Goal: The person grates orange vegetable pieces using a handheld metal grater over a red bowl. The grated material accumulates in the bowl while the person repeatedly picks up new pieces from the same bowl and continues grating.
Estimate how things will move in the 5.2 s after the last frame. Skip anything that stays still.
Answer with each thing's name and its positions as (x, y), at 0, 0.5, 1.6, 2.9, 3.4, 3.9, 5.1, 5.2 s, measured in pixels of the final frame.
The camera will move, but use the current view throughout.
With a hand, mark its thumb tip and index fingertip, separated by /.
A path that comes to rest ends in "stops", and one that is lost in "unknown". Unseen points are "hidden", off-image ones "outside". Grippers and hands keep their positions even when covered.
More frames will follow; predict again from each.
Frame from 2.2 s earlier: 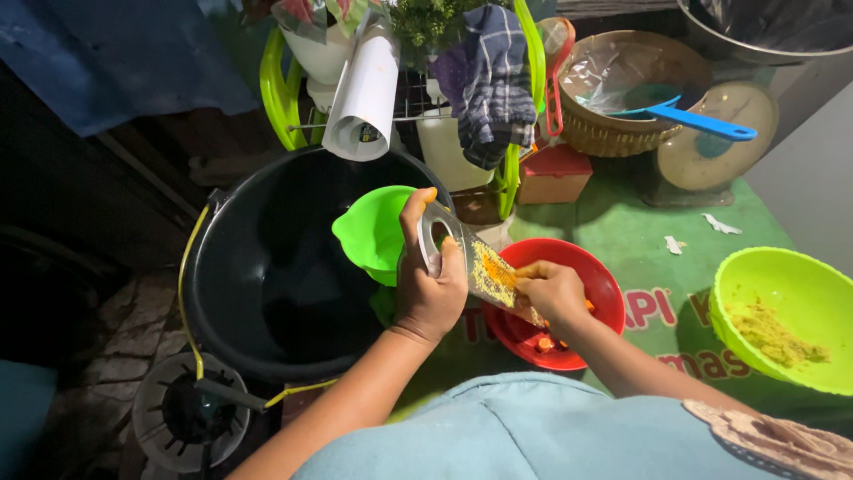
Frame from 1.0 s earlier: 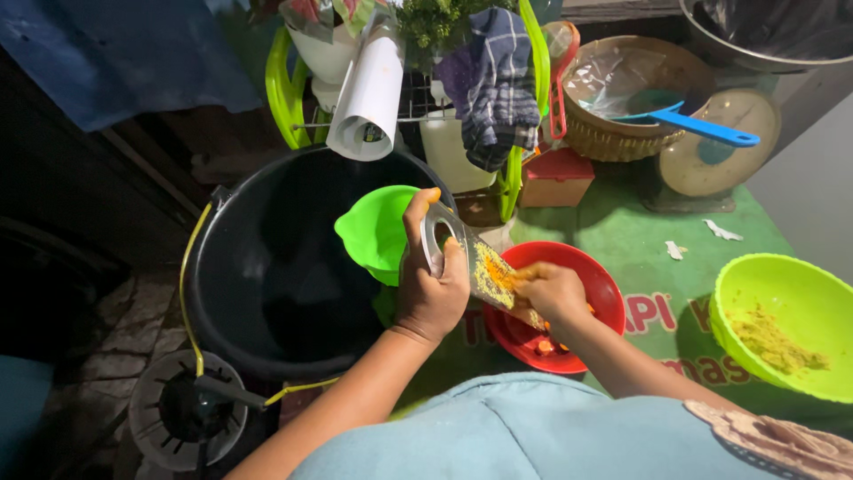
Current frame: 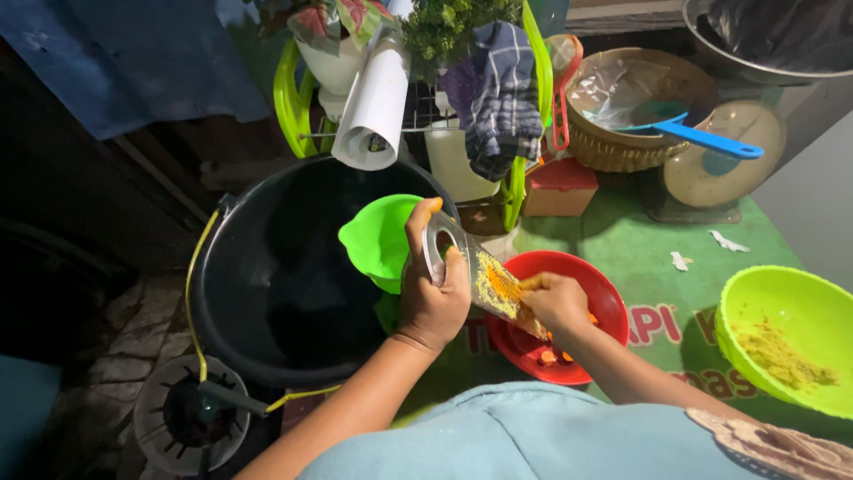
flat metal grater: (486, 277) (486, 277) (490, 261) (504, 255) (498, 259) (501, 261) (500, 256) (495, 255)
orange turmeric piece: (521, 287) (525, 282) (537, 291) (539, 281) (522, 273) (526, 279) (524, 274) (504, 269)
left hand: (450, 251)/(435, 201) (449, 251)/(435, 203) (452, 235)/(437, 187) (462, 239)/(444, 192) stops

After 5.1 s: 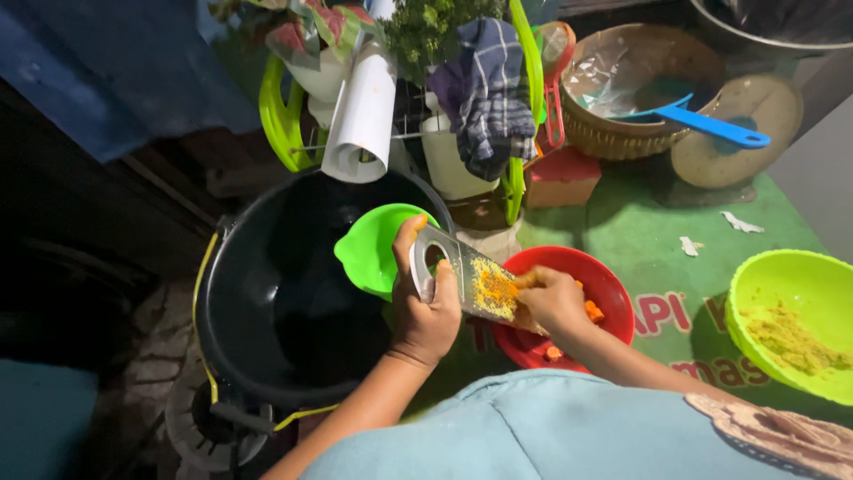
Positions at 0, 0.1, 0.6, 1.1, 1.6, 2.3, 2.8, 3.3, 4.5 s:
orange turmeric piece: (517, 284) (496, 280) (524, 287) (523, 296) (527, 296) (507, 286) (508, 284) (509, 286) (497, 285)
right hand: (519, 292)/(514, 287) (506, 293)/(502, 289) (533, 293)/(527, 292) (527, 305)/(523, 299) (527, 308)/(525, 300) (508, 292)/(503, 288) (512, 294)/(506, 286) (513, 291)/(509, 285) (506, 295)/(501, 287)

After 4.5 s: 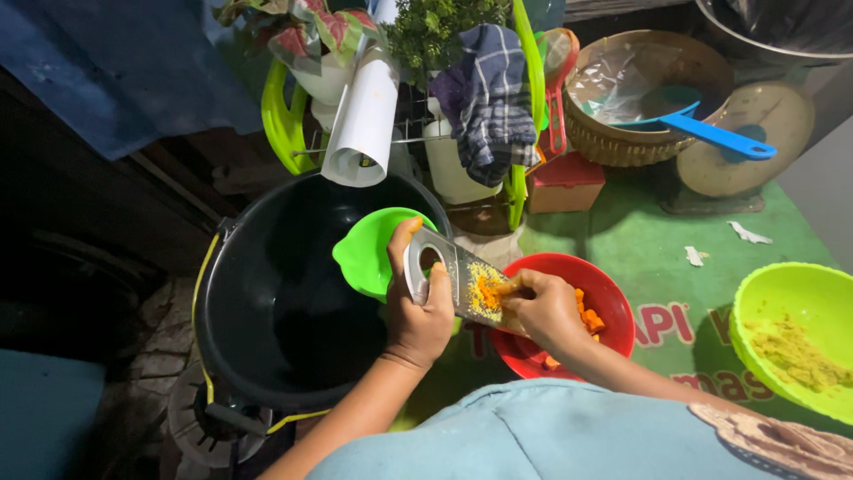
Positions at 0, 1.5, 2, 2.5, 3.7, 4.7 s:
orange turmeric piece: (498, 291) (491, 284) (501, 286) (524, 294) (499, 288) (534, 305)
right hand: (507, 300)/(503, 293) (502, 294)/(504, 289) (507, 293)/(507, 286) (526, 303)/(525, 298) (512, 300)/(506, 292) (529, 314)/(527, 310)

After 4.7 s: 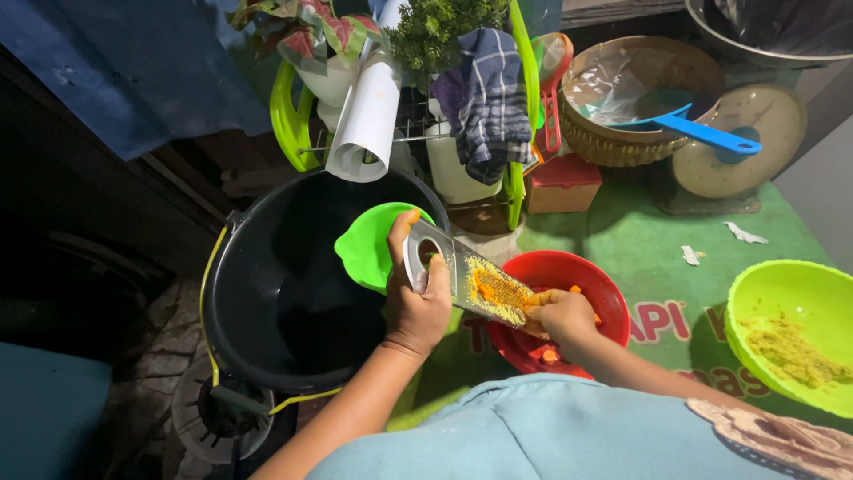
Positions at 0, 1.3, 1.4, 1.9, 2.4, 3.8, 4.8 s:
orange turmeric piece: (532, 301) (508, 282) (489, 278) (493, 281) (493, 283) hidden hidden
orange turmeric piece: hidden hidden hidden hidden hidden (566, 309) (486, 283)
right hand: (528, 310)/(526, 306) (509, 289)/(505, 286) (498, 289)/(494, 286) (501, 291)/(494, 289) (502, 288)/(494, 286) (574, 315)/(570, 302) (493, 292)/(496, 289)

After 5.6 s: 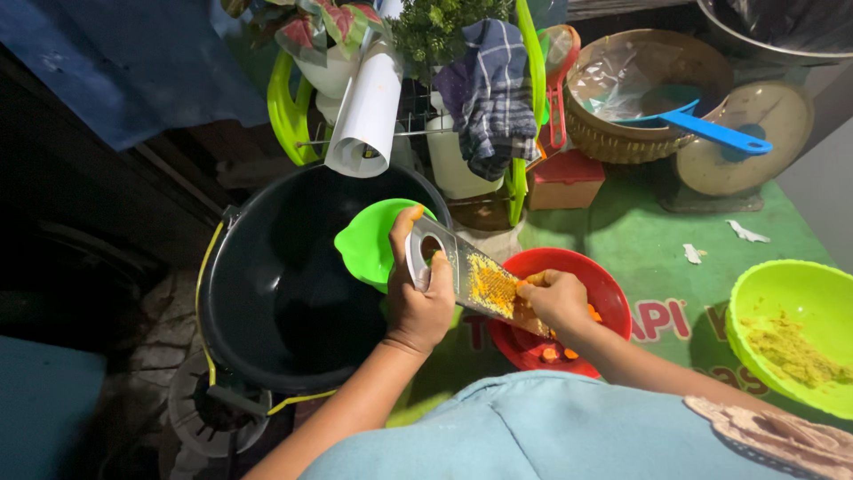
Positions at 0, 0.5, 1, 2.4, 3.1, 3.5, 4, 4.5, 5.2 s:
orange turmeric piece: (521, 284) (511, 275) (528, 286) (491, 273) (523, 287) (483, 275) (483, 269) (482, 272) (501, 272)
right hand: (519, 283)/(521, 285) (510, 275)/(511, 274) (519, 286)/(521, 292) (498, 277)/(502, 274) (517, 286)/(516, 288) (491, 279)/(490, 280) (491, 280)/(489, 280) (493, 280)/(491, 278) (506, 276)/(503, 278)

